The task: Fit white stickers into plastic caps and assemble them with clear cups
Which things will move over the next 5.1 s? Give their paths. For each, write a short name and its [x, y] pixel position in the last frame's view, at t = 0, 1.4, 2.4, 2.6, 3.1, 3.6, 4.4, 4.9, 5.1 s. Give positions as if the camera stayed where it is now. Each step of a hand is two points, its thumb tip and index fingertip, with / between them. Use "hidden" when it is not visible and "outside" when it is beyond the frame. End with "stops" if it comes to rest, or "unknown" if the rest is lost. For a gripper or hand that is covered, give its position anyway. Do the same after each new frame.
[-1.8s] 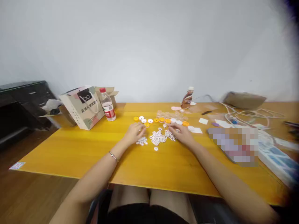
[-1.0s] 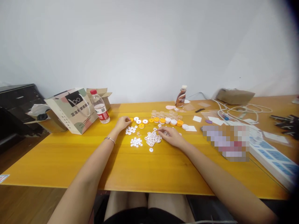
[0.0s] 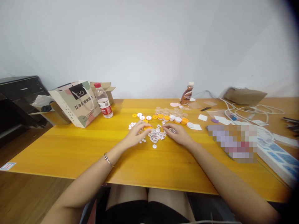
orange plastic disc: [147, 129] [154, 148] [156, 134] [158, 132] [158, 134] [153, 147] [154, 147] stops
left hand: [150, 130]/[152, 127] [155, 147]/[155, 147] [146, 130]/[148, 129] [138, 128]/[140, 127] [141, 130]/[141, 131] [141, 129]/[141, 131] [152, 146]/[152, 146] stops
right hand: [165, 128]/[162, 128] [166, 127]/[163, 127] [157, 137]/[157, 131] [158, 134]/[159, 129] [158, 137]/[157, 130] [155, 153]/[153, 144] [153, 152]/[153, 146] stops

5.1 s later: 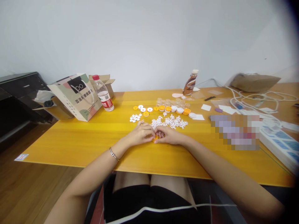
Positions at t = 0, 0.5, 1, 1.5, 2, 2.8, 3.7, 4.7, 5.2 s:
orange plastic disc: [156, 138] [155, 137] [156, 138] [154, 139] [154, 138] [154, 138] [155, 138] [152, 121] [151, 122]
left hand: [155, 138]/[154, 138] [152, 140]/[156, 140] [151, 143]/[158, 139] [151, 142]/[156, 140] [150, 142]/[155, 140] [151, 142]/[156, 140] [155, 138]/[154, 139] [148, 123]/[149, 121] [144, 127]/[145, 127]
right hand: [155, 143]/[156, 137] [155, 142]/[154, 136] [157, 140]/[154, 137] [157, 141]/[154, 139] [156, 140]/[154, 140] [157, 141]/[154, 140] [156, 142]/[153, 143] [153, 122]/[155, 120] [153, 123]/[155, 121]

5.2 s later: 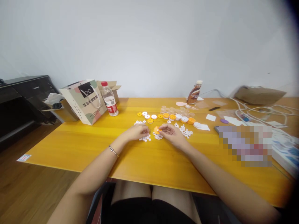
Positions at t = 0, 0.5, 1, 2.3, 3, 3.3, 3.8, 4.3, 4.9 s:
orange plastic disc: [156, 130] [156, 132] [158, 131] [158, 131] [159, 132] [159, 132] [157, 133] [157, 135] [156, 137]
small white plastic plug: hidden [149, 136] hidden [157, 131] [158, 131] [158, 132] [157, 133] hidden hidden
left hand: [148, 135]/[149, 134] [147, 135]/[148, 135] [155, 130]/[157, 129] [153, 130]/[155, 129] [142, 137]/[143, 136] [141, 136]/[142, 136] [153, 132]/[154, 130] [156, 133]/[158, 133] [156, 134]/[154, 134]
right hand: [158, 131]/[160, 129] [158, 133]/[159, 130] [158, 133]/[159, 129] [159, 133]/[160, 128] [159, 133]/[161, 130] [158, 134]/[161, 130] [158, 135]/[159, 131] [156, 136]/[157, 130] [155, 138]/[156, 131]

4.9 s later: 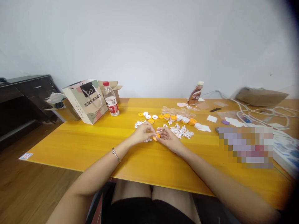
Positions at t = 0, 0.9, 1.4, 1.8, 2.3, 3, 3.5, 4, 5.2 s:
orange plastic disc: [156, 137] [156, 137] [169, 123] [186, 114] [180, 117] [162, 130] [162, 131] hidden hidden
white round plastic cap: hidden hidden hidden hidden [173, 116] [157, 126] [159, 131] stops
left hand: [157, 134]/[155, 134] [157, 134]/[154, 133] [162, 122]/[162, 122] [182, 118]/[181, 116] [172, 116]/[171, 117] [157, 129]/[159, 121] [158, 133]/[164, 128] [157, 134]/[164, 128] [157, 134]/[164, 129]
right hand: [156, 138]/[157, 131] [156, 138]/[157, 133] [170, 124]/[172, 120] [186, 115]/[191, 113] [177, 120]/[182, 115] [161, 132]/[163, 127] [160, 134]/[161, 128] [160, 135]/[159, 129] [162, 133]/[160, 131]

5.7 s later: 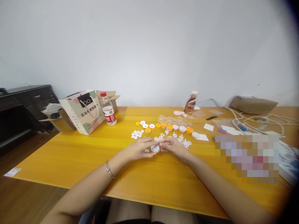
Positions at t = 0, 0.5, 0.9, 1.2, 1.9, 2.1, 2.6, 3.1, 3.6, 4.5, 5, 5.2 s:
white round plastic cap: [155, 148] [162, 167] stops
small white perforated wheel: hidden hidden hidden [165, 137] [159, 135] [157, 138] [155, 142] [155, 141] [156, 141] [157, 144] [160, 138] [160, 138]
left hand: [156, 154]/[160, 146] [160, 157]/[164, 151] [156, 151]/[158, 146] [157, 152]/[158, 152] [154, 142]/[157, 139] [153, 139]/[158, 135] [154, 141]/[158, 140] [154, 140]/[159, 138] [154, 141]/[159, 139] [156, 141]/[158, 140] [151, 147]/[153, 146] [151, 144]/[152, 145]
right hand: [160, 144]/[159, 143] [166, 135]/[163, 135] [168, 137]/[165, 137] [167, 137]/[166, 139] [160, 137]/[162, 135] [158, 140]/[159, 137] [157, 141]/[157, 140] [157, 141]/[158, 141] [156, 143]/[158, 142] [158, 143]/[159, 143] [161, 140]/[162, 137] [161, 140]/[162, 137]

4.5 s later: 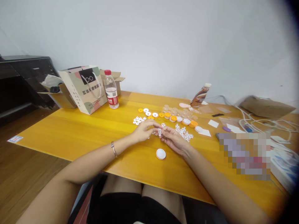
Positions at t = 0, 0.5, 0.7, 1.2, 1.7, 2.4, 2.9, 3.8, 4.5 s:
white round plastic cap: [161, 154] [161, 154] [161, 154] [161, 154] [161, 154] [161, 154] [161, 154] [160, 150] [158, 143]
small white perforated wheel: [160, 132] [164, 127] [163, 126] [161, 128] [159, 131] [158, 130] [158, 131] [158, 131] [159, 136]
left hand: [159, 129]/[161, 129] [152, 135]/[154, 133] [152, 132]/[153, 133] [157, 129]/[157, 128] [159, 131]/[160, 130] [158, 131]/[158, 129] [160, 132]/[157, 130] [159, 132]/[159, 129] [160, 141]/[160, 140]
right hand: [162, 131]/[162, 131] [164, 129]/[166, 126] [164, 128]/[165, 126] [162, 129]/[163, 127] [160, 131]/[160, 128] [158, 133]/[159, 130] [158, 134]/[160, 131] [162, 156]/[160, 147] [159, 149]/[159, 143]

